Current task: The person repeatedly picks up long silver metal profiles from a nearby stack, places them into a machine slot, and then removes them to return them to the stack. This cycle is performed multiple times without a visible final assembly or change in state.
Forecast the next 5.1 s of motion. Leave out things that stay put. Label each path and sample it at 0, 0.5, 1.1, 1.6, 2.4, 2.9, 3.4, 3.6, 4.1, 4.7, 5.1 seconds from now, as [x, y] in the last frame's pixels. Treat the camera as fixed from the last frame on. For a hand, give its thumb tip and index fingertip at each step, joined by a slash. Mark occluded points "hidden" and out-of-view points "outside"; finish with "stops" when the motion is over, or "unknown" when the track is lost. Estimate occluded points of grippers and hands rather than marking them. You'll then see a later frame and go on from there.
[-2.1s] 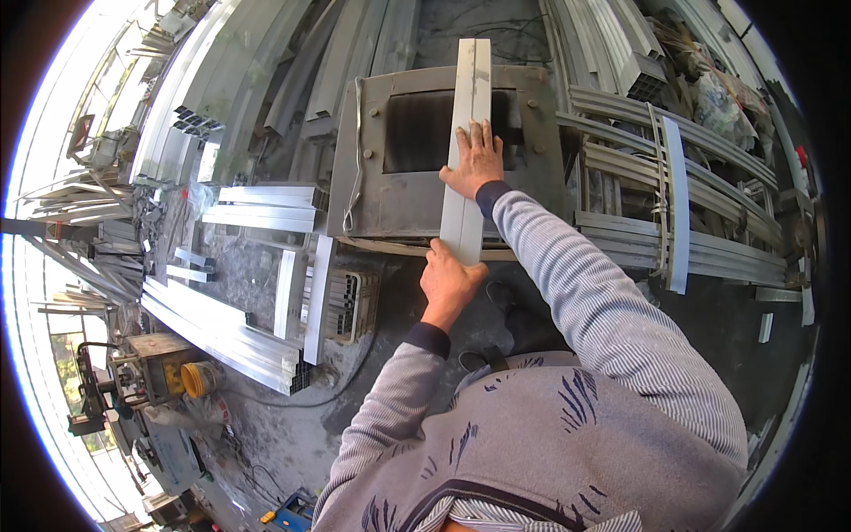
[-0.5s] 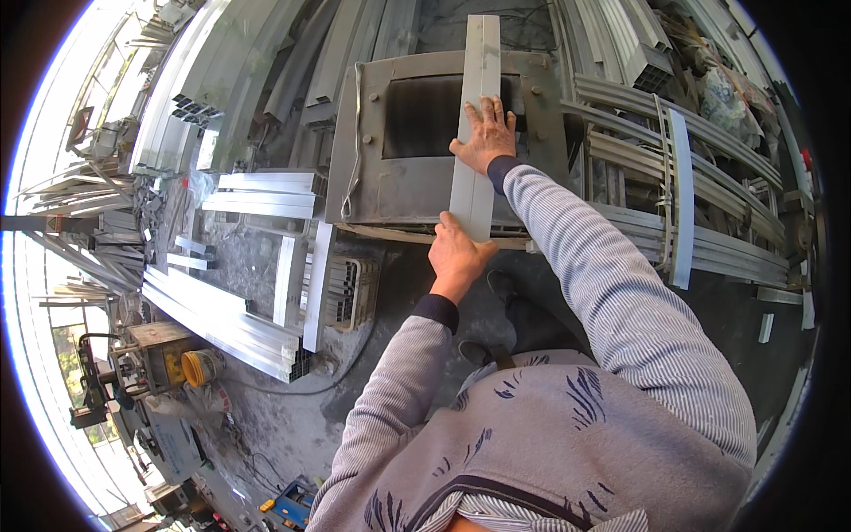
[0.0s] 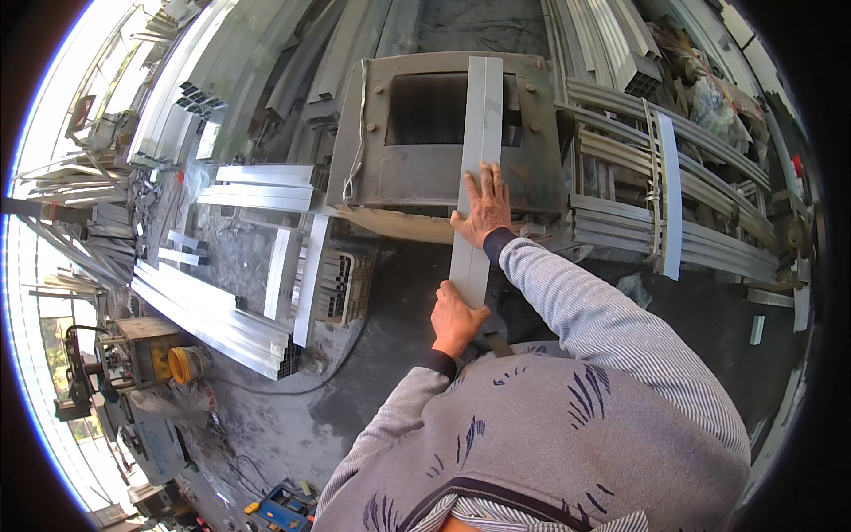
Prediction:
long silver metal profile: [479, 180] [471, 224] [447, 129] [407, 150] [407, 227] [398, 139] [398, 155] [402, 179] [403, 222] [411, 260] [390, 311]
left hand: [485, 307]/[451, 289] [470, 353]/[440, 341] [458, 245]/[424, 228] [426, 273]/[391, 257] [431, 359]/[400, 349] [418, 257]/[380, 241] [416, 279]/[382, 266] [419, 307]/[386, 295] [424, 348]/[391, 335] [425, 374]/[393, 360] [386, 415]/[396, 398]
right hand: [458, 211]/[469, 173] [444, 272]/[457, 232] [426, 152]/[436, 116] [387, 179]/[394, 142] [389, 279]/[393, 236] [377, 166]/[385, 129] [377, 187]/[383, 150] [381, 216]/[387, 177] [384, 262]/[391, 222] [391, 290]/[401, 251] [391, 308]/[411, 261]

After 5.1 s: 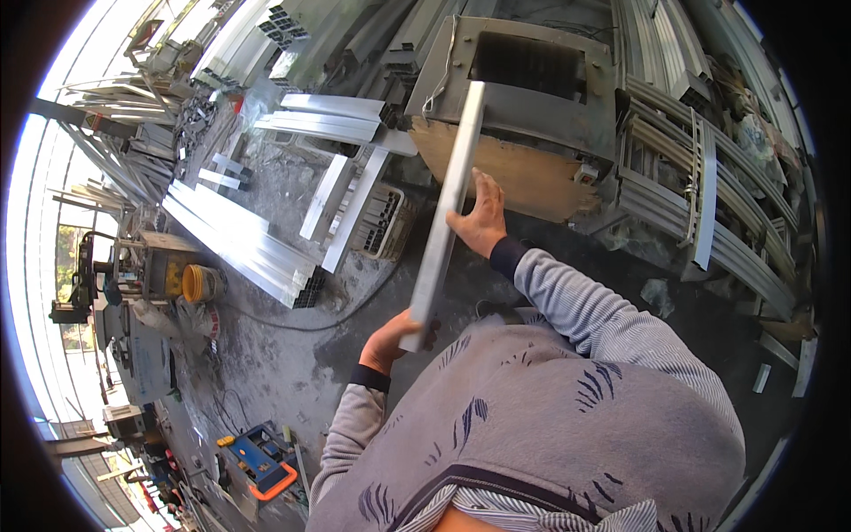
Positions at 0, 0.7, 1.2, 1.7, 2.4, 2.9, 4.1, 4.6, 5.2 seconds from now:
long silver metal profile: [448, 213] [442, 213] [459, 146] [516, 100] [453, 164] [338, 227] [352, 199] [349, 203] [348, 194]
left hand: [418, 323]/[428, 314] [388, 339]/[438, 326] [439, 308]/[440, 288] [495, 214]/[461, 189] [432, 321]/[397, 298] [361, 290]/[329, 277] [358, 252]/[342, 237] [360, 247]/[346, 229] [368, 237]/[348, 221]
right hand: [449, 213]/[476, 173] [423, 212]/[447, 205] [427, 171]/[434, 166] [501, 114]/[492, 119] [430, 227]/[419, 224] [475, 135]/[483, 110] [516, 113]/[529, 97] [515, 108]/[536, 94] [509, 114]/[522, 99]

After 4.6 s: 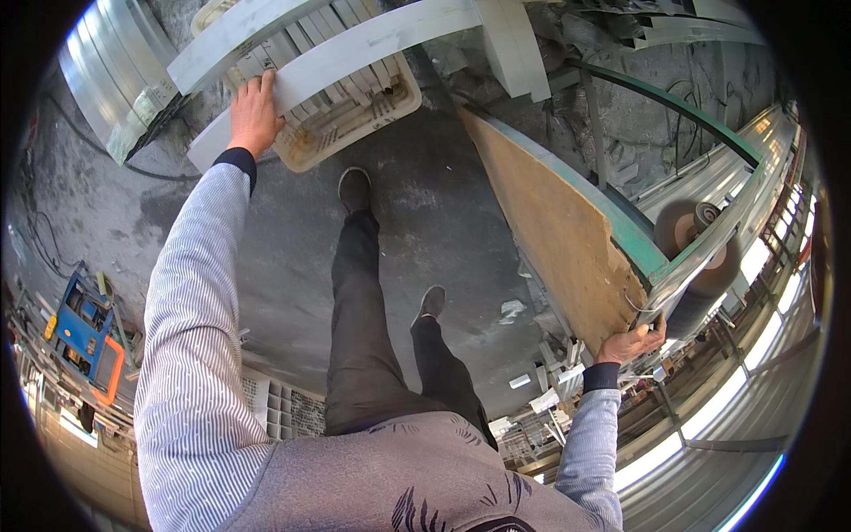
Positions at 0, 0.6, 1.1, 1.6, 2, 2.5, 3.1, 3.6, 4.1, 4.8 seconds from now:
long silver metal profile: [323, 66] [341, 60] [335, 98] stops
long silver metal profile: [607, 350] [607, 350] [607, 350] [611, 347] [595, 328] [631, 364] [639, 324] [621, 328] [686, 288] [673, 289]
left hand: [277, 118]/[270, 72] [303, 117]/[286, 71] [338, 247]/[328, 220] [347, 342]/[334, 327] [436, 358]/[423, 335] [529, 372]/[534, 344] [520, 375]/[516, 355] [518, 391]/[513, 371] [614, 355]/[603, 333] [582, 352]/[572, 329]
right hand: [648, 324]/[663, 316] [642, 318]/[659, 309] [614, 295]/[649, 293] [590, 353]/[597, 359] [576, 337]/[579, 343] [615, 377]/[618, 363] [596, 345]/[607, 333] [574, 341]/[614, 333] [687, 273]/[711, 269] [670, 284]/[697, 277]

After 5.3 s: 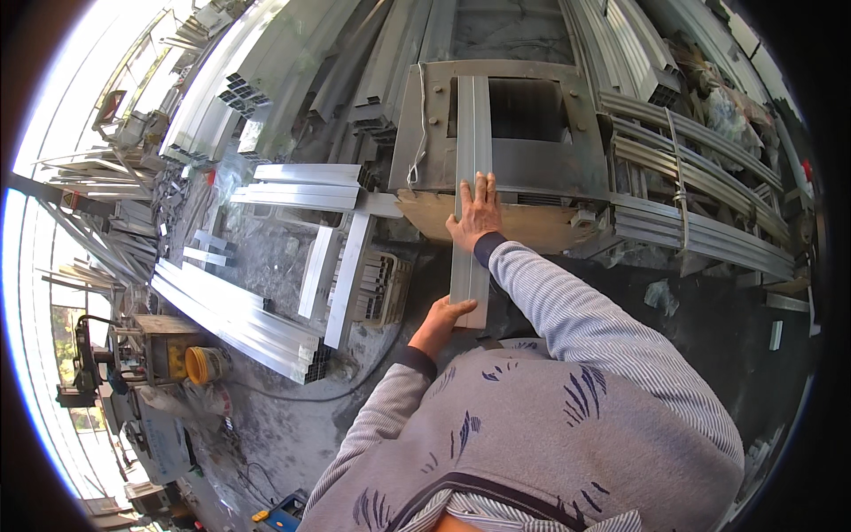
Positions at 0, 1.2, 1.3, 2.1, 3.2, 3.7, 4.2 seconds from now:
long silver metal profile: [472, 199] [475, 107] [476, 111] [472, 195] [468, 124] [487, 151] [479, 208]
left hand: [474, 300]/[474, 298] [482, 176]/[479, 183] [481, 181]/[479, 187] [471, 295]/[473, 293] [470, 201]/[472, 207] [489, 244]/[490, 243] [475, 312]/[475, 307]
right hand: [454, 216]/[467, 180] [460, 110]/[470, 87] [459, 114]/[470, 89] [455, 213]/[464, 177] [450, 132]/[458, 103] [472, 165]/[478, 133] [461, 227]/[470, 189]

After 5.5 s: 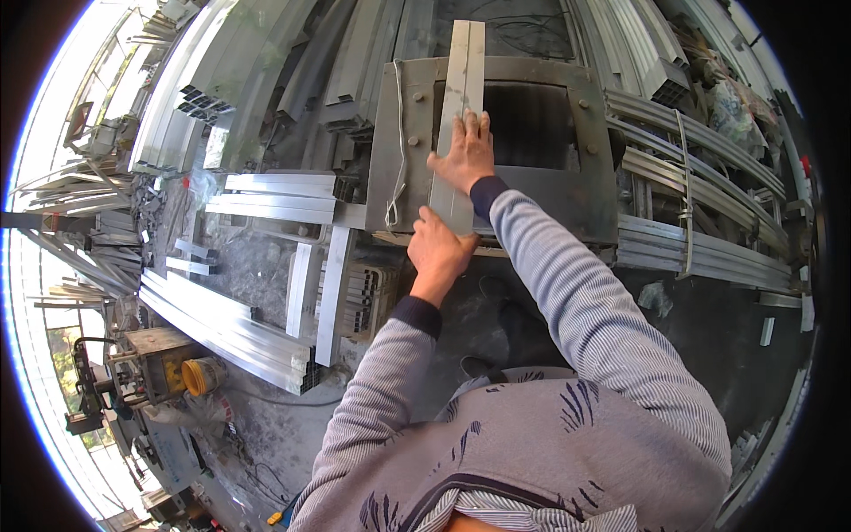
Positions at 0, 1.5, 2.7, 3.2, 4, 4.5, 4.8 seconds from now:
long silver metal profile: [461, 129] [447, 221] [466, 209] [459, 251] [453, 302] [459, 303] [463, 298]
left hand: [474, 236]/[428, 220] [458, 351]/[425, 335] [477, 337]/[442, 317] [467, 369]/[433, 350] [456, 398]/[427, 380] [445, 389]/[429, 372] [460, 390]/[443, 373]
right hand: [435, 155]/[459, 116] [423, 280]/[438, 238] [444, 255]/[459, 214] [435, 294]/[450, 253] [445, 324]/[463, 288] [460, 318]/[462, 307] [444, 335]/[468, 315]

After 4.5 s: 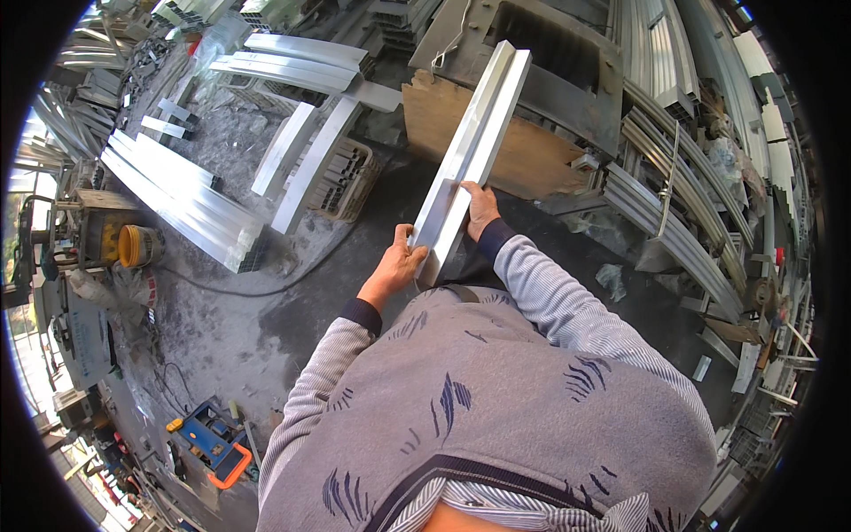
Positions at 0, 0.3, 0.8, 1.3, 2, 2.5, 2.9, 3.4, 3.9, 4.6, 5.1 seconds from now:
long silver metal profile: [467, 164] [471, 161] [496, 108] [522, 34] [503, 88] [477, 135] [485, 89] [513, 33] [501, 85] [471, 134] [496, 70]
left hand: [428, 248]/[412, 231] [440, 258]/[424, 238] [474, 200]/[472, 201] [517, 86]/[511, 94] [485, 176]/[480, 180] [447, 242]/[447, 237] [458, 184]/[458, 185] [499, 88]/[496, 98] [477, 173]/[475, 178] [439, 240]/[436, 237] [469, 149]/[480, 160]
right hand: [461, 181]/[462, 178] [442, 192]/[467, 186] [468, 131]/[497, 124] [507, 35]/[523, 18] [484, 101]/[502, 74] [448, 161]/[469, 128] [461, 107]/[476, 77] [495, 35]/[509, 15] [480, 101]/[494, 71] [444, 158]/[462, 122] [491, 77]/[510, 58]

